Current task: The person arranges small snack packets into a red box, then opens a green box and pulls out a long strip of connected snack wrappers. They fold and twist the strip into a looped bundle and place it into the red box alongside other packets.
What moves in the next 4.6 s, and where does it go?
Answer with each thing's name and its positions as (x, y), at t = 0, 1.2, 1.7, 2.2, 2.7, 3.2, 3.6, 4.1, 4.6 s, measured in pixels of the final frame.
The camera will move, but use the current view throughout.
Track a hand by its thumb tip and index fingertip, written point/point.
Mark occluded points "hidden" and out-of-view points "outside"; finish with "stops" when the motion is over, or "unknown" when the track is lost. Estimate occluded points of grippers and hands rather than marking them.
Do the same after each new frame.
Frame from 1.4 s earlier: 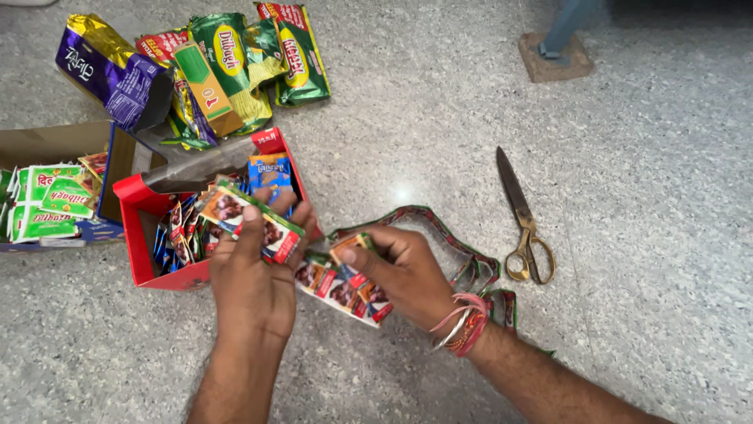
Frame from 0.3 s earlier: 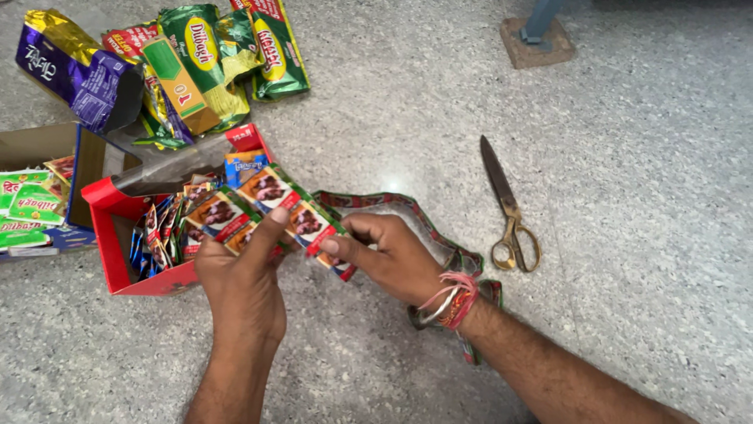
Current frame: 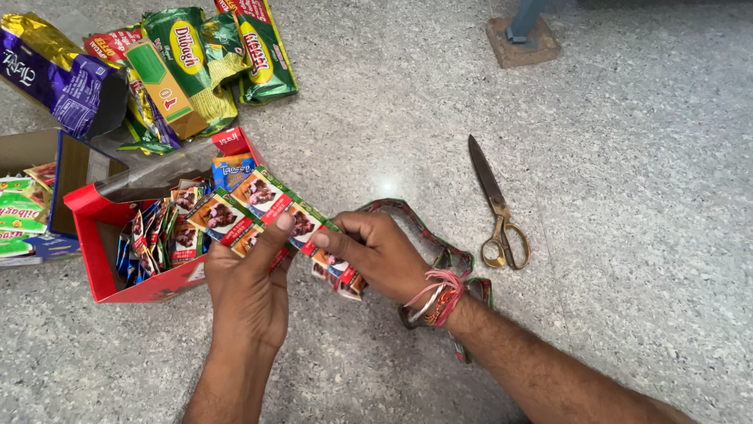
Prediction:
long strip of red and green snack sachets: (320, 247) (318, 271) (328, 278) (327, 280) (323, 280) (323, 256) (348, 277) (364, 253) (318, 237)
small stack of red and green sachets: (233, 226) (249, 221) (258, 223) (260, 230) (258, 235) (256, 231) (255, 228) (317, 234) (233, 221)
left hand: (284, 219)/(257, 196) (262, 212)/(270, 198) (269, 214)/(282, 201) (270, 216)/(282, 207) (267, 216)/(280, 207) (264, 215)/(277, 204) (263, 211)/(277, 206) (348, 237)/(353, 242) (270, 212)/(275, 210)
right hand: (317, 239)/(330, 261) (310, 249)/(317, 273) (309, 250)/(329, 273) (309, 253)/(304, 266) (308, 254)/(304, 265) (299, 269)/(303, 265) (322, 233)/(327, 242) (357, 186)/(358, 216) (321, 236)/(320, 247)

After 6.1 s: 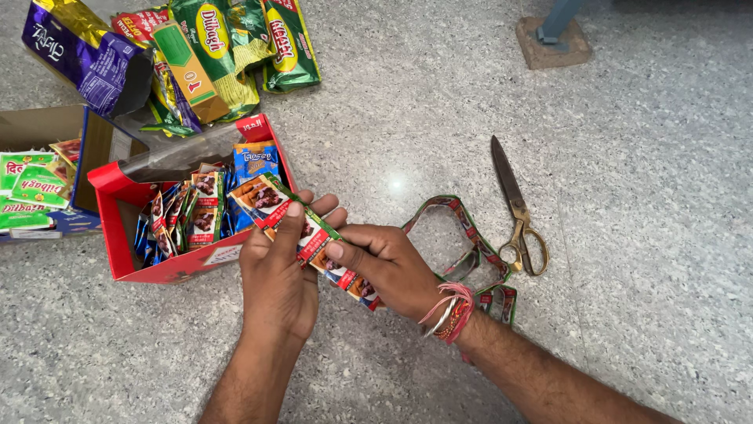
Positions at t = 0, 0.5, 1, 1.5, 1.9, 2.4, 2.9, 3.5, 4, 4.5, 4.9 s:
long strip of red and green snack sachets: (341, 273) (343, 276) (341, 276) (340, 278) (341, 277) (347, 258) (352, 255) (353, 255) (353, 258) (356, 252) (356, 250)
small stack of red and green sachets: (278, 214) (280, 217) (279, 217) (281, 219) (279, 216) (278, 217) (277, 223) (276, 229) (250, 226) (95, 175) (152, 200)
left hand: (293, 207)/(304, 197) (294, 209)/(304, 200) (293, 210)/(302, 203) (295, 212)/(303, 205) (291, 209)/(301, 200) (291, 209)/(301, 199) (284, 211)/(297, 198) (282, 216)/(293, 204) (258, 210)/(268, 199) (108, 211)/(83, 188) (176, 231)/(112, 197)
right hand: (332, 250)/(316, 250) (331, 250)/(315, 251) (329, 253)/(313, 246) (328, 254)/(317, 256) (327, 252)/(319, 259) (324, 259)/(321, 258) (325, 259)/(323, 257) (322, 261)/(322, 262) (320, 266)/(327, 268) (324, 254)/(327, 260) (323, 250)/(327, 254)

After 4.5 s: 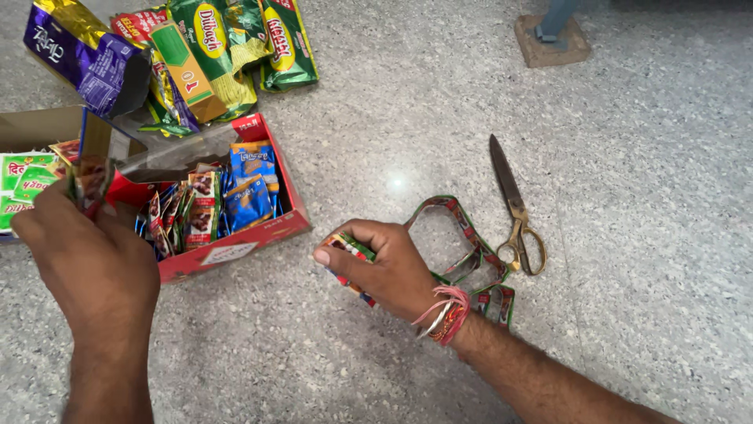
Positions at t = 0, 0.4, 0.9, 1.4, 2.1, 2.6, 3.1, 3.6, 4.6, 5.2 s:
long strip of red and green snack sachets: (353, 253) (353, 251) (353, 252) (352, 249) (351, 250) (376, 255) (362, 265) (347, 277) (348, 289) (347, 289)
small stack of red and green sachets: (92, 179) (150, 203) (150, 201) (148, 198) (144, 195) (136, 228) stops
small stack of red and green sachets: hidden hidden hidden hidden hidden hidden (309, 198) (276, 205) (284, 222) (285, 228)
left hand: (106, 214)/(81, 191) (175, 233)/(111, 199) (158, 219)/(141, 231) (151, 222)/(143, 226) (198, 214)/(183, 208) (314, 217)/(320, 221) (303, 216)/(302, 216) (284, 203)/(304, 187) (289, 206)/(316, 195) (288, 210)/(309, 204)
right hand: (321, 256)/(324, 261) (320, 252)/(324, 255) (320, 251)/(324, 254) (320, 250)/(323, 252) (320, 251)/(323, 256) (347, 213)/(343, 215) (343, 223)/(336, 237) (331, 244)/(330, 261) (325, 255)/(325, 267) (328, 258)/(325, 264)

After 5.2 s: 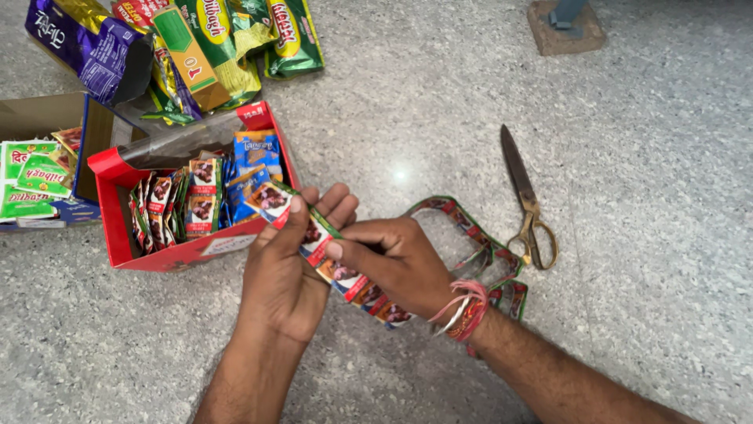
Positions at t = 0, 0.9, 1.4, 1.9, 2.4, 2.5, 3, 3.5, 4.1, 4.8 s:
long strip of red and green snack sachets: (353, 283) (347, 284) (346, 285) (358, 287) (388, 252) (393, 249) (351, 223) (348, 264) (345, 271) (346, 262)
small stack of red and green sachets: (291, 219) (283, 214) (283, 216) (282, 220) (330, 222) (335, 229) (260, 212) (281, 211) (278, 220) (276, 223)
left hand: (294, 201)/(315, 196) (291, 196)/(317, 195) (288, 194)/(312, 194) (278, 198)/(299, 192) (359, 217)/(370, 213) (380, 234)/(376, 224) (298, 198)/(290, 191) (296, 195)/(312, 189) (283, 200)/(302, 198) (281, 204)/(301, 197)
right hand: (334, 251)/(330, 257) (329, 254)/(326, 254) (323, 263)/(326, 260) (325, 257)/(332, 260) (373, 195)/(368, 199) (380, 189)/(375, 194) (339, 236)/(346, 245) (340, 235)/(332, 256) (330, 249)/(316, 243) (326, 256)/(323, 262)

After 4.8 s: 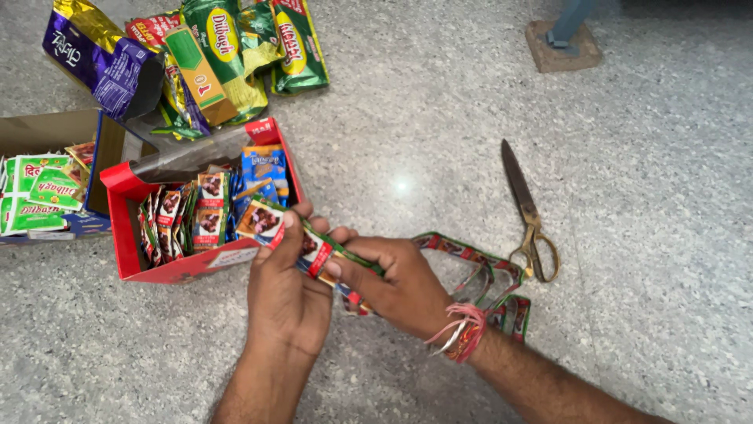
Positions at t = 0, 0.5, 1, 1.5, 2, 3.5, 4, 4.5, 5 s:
long strip of red and green snack sachets: (351, 273) (360, 270) (386, 237) (370, 237) (348, 233) (348, 248) stops
small stack of red and green sachets: (282, 236) (268, 226) (332, 242) (311, 239) (267, 226) (167, 208) (163, 207) (156, 204) (158, 203)
left hand: (287, 217)/(306, 210) (270, 208)/(288, 199) (343, 220)/(362, 231) (353, 230)/(353, 225) (302, 209)/(300, 208) (156, 215)/(145, 218) (152, 218)/(145, 218) (144, 225)/(134, 217) (201, 223)/(148, 205)
right hand: (331, 267)/(328, 273) (342, 252)/(355, 273) (379, 208)/(372, 220) (372, 218)/(364, 227) (351, 243)/(356, 256) (340, 254)/(352, 268) stops

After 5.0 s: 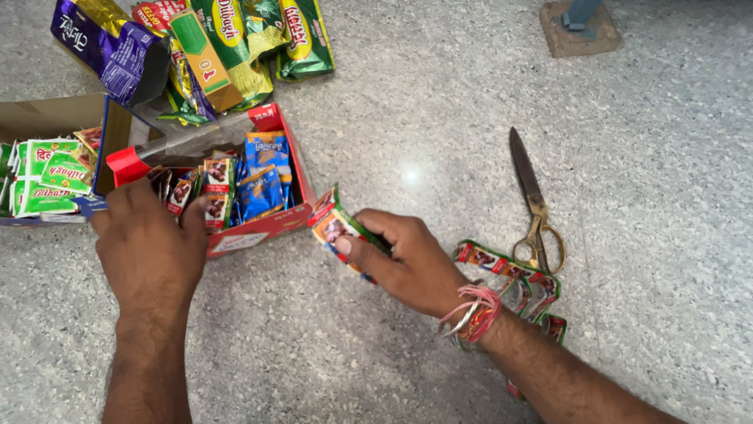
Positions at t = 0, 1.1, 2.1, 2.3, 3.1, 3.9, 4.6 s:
long strip of red and green snack sachets: (345, 238) (346, 249) (351, 265) (351, 269) (402, 239) (366, 264) (366, 276)
small stack of red and green sachets: (162, 188) (155, 209) stops
short piece of red and green sachets: hidden (310, 212) (296, 215) (292, 218) (343, 225) (275, 208) (283, 208)
left hand: (206, 209)/(153, 191) (292, 192)/(324, 176) (290, 192)/(309, 180) (286, 192)/(302, 184) (366, 216)/(367, 207) (319, 198)/(301, 187) (316, 198)/(320, 184)
right hand: (340, 244)/(352, 260) (344, 249)/(352, 266) (341, 250)/(339, 260) (338, 249)/(336, 261) (389, 188)/(382, 200) (352, 229)/(347, 242) (343, 241)/(341, 256)

